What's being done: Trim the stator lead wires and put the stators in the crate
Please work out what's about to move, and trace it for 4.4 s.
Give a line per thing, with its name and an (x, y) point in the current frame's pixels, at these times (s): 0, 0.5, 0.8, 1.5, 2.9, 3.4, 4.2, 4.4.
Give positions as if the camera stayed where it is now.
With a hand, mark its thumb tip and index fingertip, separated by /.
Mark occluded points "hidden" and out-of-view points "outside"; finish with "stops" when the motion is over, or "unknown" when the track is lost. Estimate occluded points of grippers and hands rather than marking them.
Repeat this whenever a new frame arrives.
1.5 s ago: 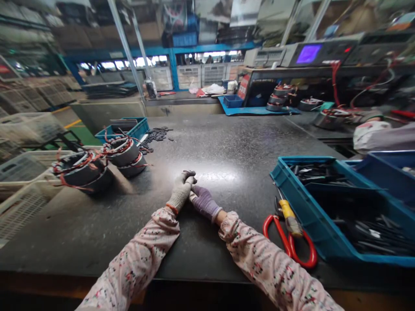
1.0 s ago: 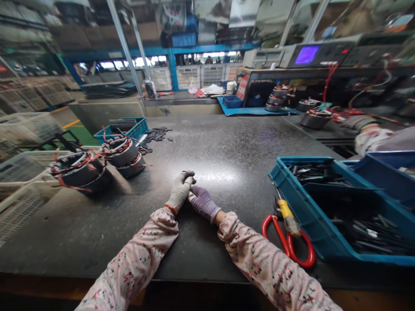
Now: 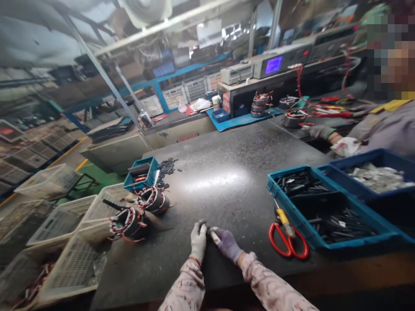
copper-wound stator with lead wires: (294, 119) (294, 119) (294, 119) (228, 169) (231, 208) (228, 210) (232, 210) (234, 210)
left hand: (206, 223)/(205, 223) (197, 260)/(194, 261) (200, 262)/(197, 261) (194, 251)/(192, 250) (218, 222)/(216, 215) (230, 220)/(232, 221) (204, 225)/(205, 233) (213, 218)/(212, 217)
right hand: (213, 233)/(209, 233) (273, 252)/(268, 249) (256, 217)/(251, 215) (221, 172)/(222, 170) (237, 206)/(237, 203) (233, 216)/(231, 210) (230, 202)/(231, 196) (230, 199)/(230, 198)

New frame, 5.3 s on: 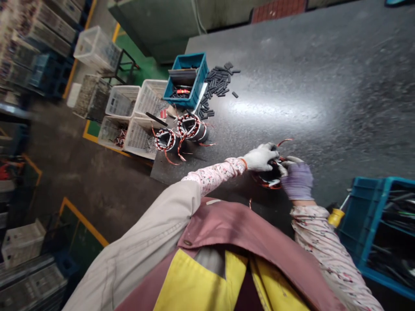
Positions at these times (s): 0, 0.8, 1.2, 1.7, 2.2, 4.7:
left hand: (269, 167)/(278, 158) (264, 166)/(268, 155) (270, 163)/(268, 164) (256, 167)/(258, 156) unknown
right hand: (280, 166)/(279, 165) (270, 161)/(269, 159) (275, 172)/(276, 163) (271, 169)/(268, 162) (270, 169)/(265, 162) (261, 191)/(259, 192)

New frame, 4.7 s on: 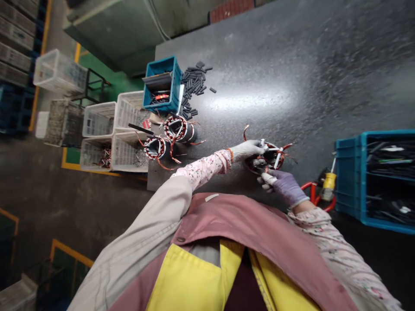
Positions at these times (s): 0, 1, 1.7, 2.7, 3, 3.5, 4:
left hand: (266, 154)/(264, 152) (271, 162)/(272, 160) (253, 142)/(253, 135) (268, 198)/(270, 195) (297, 221)/(301, 219) (347, 219)/(341, 207) (369, 208)/(369, 197)
right hand: (261, 175)/(259, 176) (269, 170)/(271, 168) (260, 175)/(261, 160) (282, 201)/(283, 185) (299, 205)/(294, 199) (345, 205)/(335, 194) outside/(412, 187)

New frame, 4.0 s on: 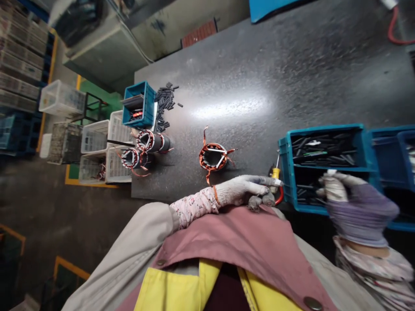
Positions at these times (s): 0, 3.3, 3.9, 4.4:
copper-wound stator with lead wires: (213, 158) (213, 158) (211, 163) (201, 164)
black stick with green marking: hidden (226, 159) (221, 170) (217, 182)
left hand: (269, 193)/(283, 185) (199, 193)/(207, 189) (191, 183)/(197, 181) (209, 194)/(215, 171)
right hand: (320, 177)/(318, 174) (220, 154)/(231, 154) (219, 164)/(229, 161) (216, 173)/(228, 175)

